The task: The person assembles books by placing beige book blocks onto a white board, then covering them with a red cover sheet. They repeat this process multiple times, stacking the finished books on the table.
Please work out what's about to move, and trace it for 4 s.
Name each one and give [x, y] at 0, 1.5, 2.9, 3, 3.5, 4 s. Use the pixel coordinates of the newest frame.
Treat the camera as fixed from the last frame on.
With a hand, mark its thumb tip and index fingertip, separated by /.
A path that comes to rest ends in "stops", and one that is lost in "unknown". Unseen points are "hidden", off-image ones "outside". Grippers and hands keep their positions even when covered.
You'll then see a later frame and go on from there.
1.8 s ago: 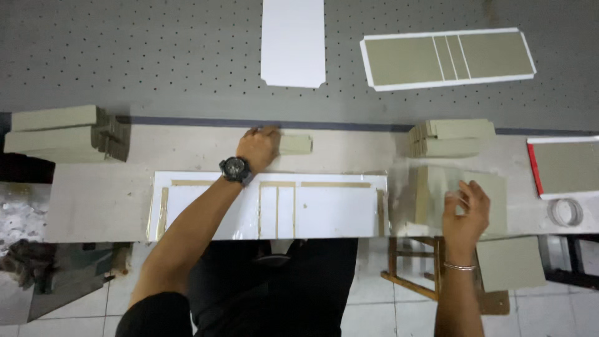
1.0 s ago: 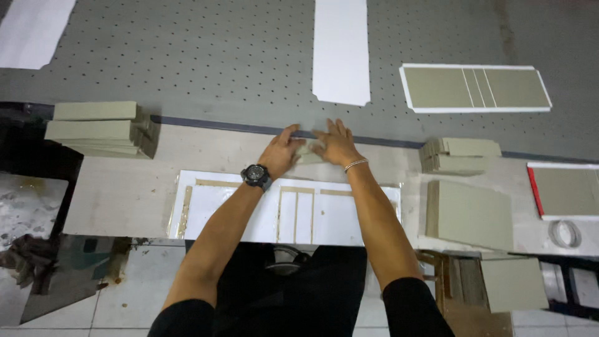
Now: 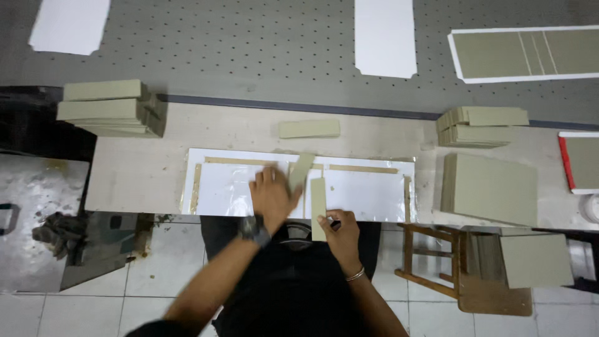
narrow beige cardboard strip: [318, 208] [314, 195] stops
narrow beige cardboard strip: [300, 172] [296, 197] stops
large beige cardboard panel: [495, 189] [495, 189] [589, 319] [576, 321] [441, 233] [365, 200]
large beige cardboard panel: hidden hidden [501, 188] [502, 193] [363, 174] [244, 191]
left hand: [303, 192]/[281, 176] [302, 196]/[304, 172] [473, 217]/[492, 196] [475, 221]/[500, 195] [307, 196]/[348, 185] [218, 221]/[244, 211]
right hand: [320, 220]/[328, 219] [310, 200]/[316, 179] outside/[563, 336] outside/[557, 334] [437, 267]/[430, 252] [360, 229]/[344, 216]

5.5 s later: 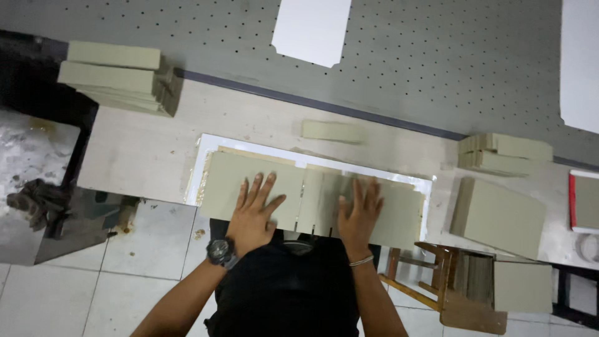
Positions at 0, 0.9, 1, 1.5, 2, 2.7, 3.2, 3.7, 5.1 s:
large beige cardboard panel: [253, 190] [252, 149] [245, 146] [229, 149] [199, 179] [186, 204] [162, 211] [162, 211] hidden
red cover sheet with white back: [312, 30] [312, 30] [312, 30] outside outside [381, 1] [389, 106] [396, 203] [315, 202]
left hand: [272, 224]/[285, 201] [295, 174]/[305, 151] [296, 175]/[304, 151] [293, 178]/[303, 154] [293, 174]/[298, 149] [293, 174]/[296, 150] [346, 139]/[315, 121] [264, 178]/[245, 163] [208, 185]/[212, 163]
right hand: [341, 203]/[354, 183] [358, 137]/[385, 116] [349, 109]/[375, 85] [343, 75]/[350, 42] [380, 80]/[404, 36] [439, 49]/[453, 15] unknown

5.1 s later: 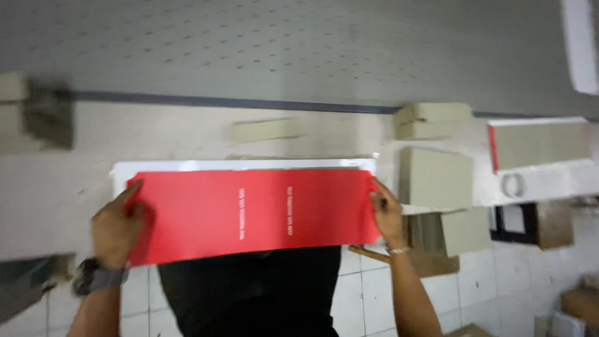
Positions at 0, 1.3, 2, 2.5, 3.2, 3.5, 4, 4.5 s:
narrow beige cardboard strip: hidden hidden hidden hidden hidden hidden [316, 50] [391, 22]
narrow beige cardboard strip: hidden hidden hidden hidden hidden hidden [286, 51] outside
large beige cardboard panel: hidden hidden hidden hidden hidden hidden [392, 53] [431, 20]
large beige cardboard panel: hidden hidden hidden hidden hidden hidden [199, 47] [364, 11]
red cover sheet with white back: [257, 212] [266, 198] [273, 193] [272, 201] [261, 192] [263, 198] [286, 52] [362, 7]
left hand: [141, 212]/[141, 186] [184, 204]/[145, 185] [180, 203]/[157, 181] [180, 201]/[156, 179] [183, 260]/[173, 229] [143, 254]/[154, 232] outside [216, 106]/[207, 88]
right hand: [375, 199]/[375, 186] [205, 212]/[223, 179] [316, 197]/[336, 177] [236, 205]/[254, 176] [345, 240]/[357, 213] [383, 227]/[379, 219] [451, 48]/[473, 35] [290, 139]/[289, 117]

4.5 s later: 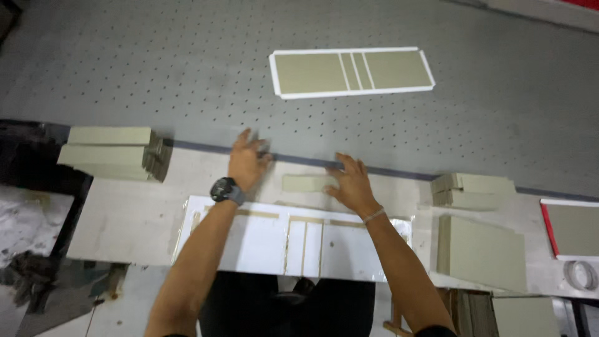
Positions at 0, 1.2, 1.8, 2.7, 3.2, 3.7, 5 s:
narrow beige cardboard strip: [309, 183] [314, 263] [314, 260] [313, 251] stops
large beige cardboard panel: [487, 254] [487, 254] [487, 254] [487, 254] [497, 263] outside [364, 257]
large beige cardboard panel: hidden hidden hidden hidden hidden [490, 259] [230, 247]
left hand: [271, 162]/[267, 147] [288, 262]/[282, 265] [306, 281]/[301, 244] [372, 274]/[381, 234] [445, 261]/[465, 247] [469, 287]/[483, 265] [254, 284]/[247, 275]
right hand: [328, 195]/[330, 175] [320, 279]/[322, 277] [312, 270]/[317, 250] [397, 268]/[422, 252] [485, 297]/[490, 283] outside [368, 287]/[374, 289]

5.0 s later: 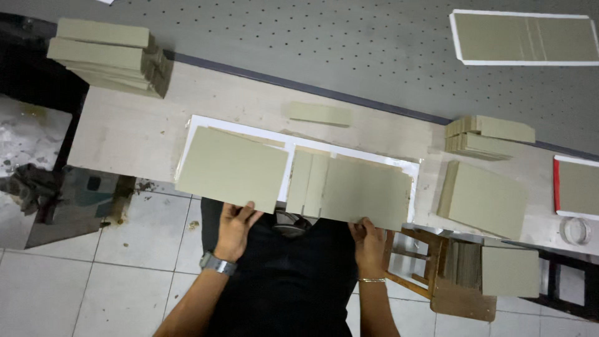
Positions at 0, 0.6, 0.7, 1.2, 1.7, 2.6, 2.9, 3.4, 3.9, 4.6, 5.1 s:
large beige cardboard panel: [366, 193] [363, 192] [363, 192] [363, 192] [366, 191] [338, 197] stops
large beige cardboard panel: [232, 169] [243, 173] [242, 173] [240, 173] [243, 169] [220, 167] [212, 164] [216, 167] [214, 171] [220, 167] [222, 168]
red cover sheet with white back: hidden hidden outside outside outside outside outside outside outside outside [365, 50]
left hand: [254, 207]/[247, 199] [266, 209]/[260, 208] [266, 208]/[260, 208] [263, 211]/[260, 217] [281, 165]/[279, 157] [283, 160]/[278, 151] [273, 153]/[271, 150] [277, 158]/[270, 152] [278, 159]/[272, 149] [275, 151]/[268, 136] [276, 105]/[258, 101]
right hand: [365, 222]/[371, 224] [277, 192]/[290, 171] [274, 187]/[287, 164] [274, 187]/[289, 162] [348, 187]/[361, 169] [209, 64]/[209, 27] [179, 40]/[185, 5] [227, 31]/outside [270, 28]/outside outside unknown

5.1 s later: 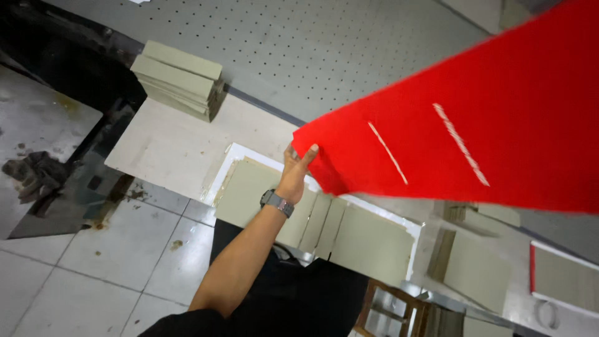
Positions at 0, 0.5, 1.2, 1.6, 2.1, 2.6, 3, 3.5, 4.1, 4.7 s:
red cover sheet with white back: [449, 145] [360, 244] [336, 238] [324, 233] [316, 228] [318, 228] [324, 227] [323, 225] [322, 226] [319, 220]
left hand: [322, 153]/[301, 144] [242, 187]/[239, 176] [230, 182]/[242, 171] [227, 177]/[235, 170] [224, 178]/[233, 165] [226, 179]/[233, 166] [259, 189]/[243, 170] [262, 191]/[256, 170] stops

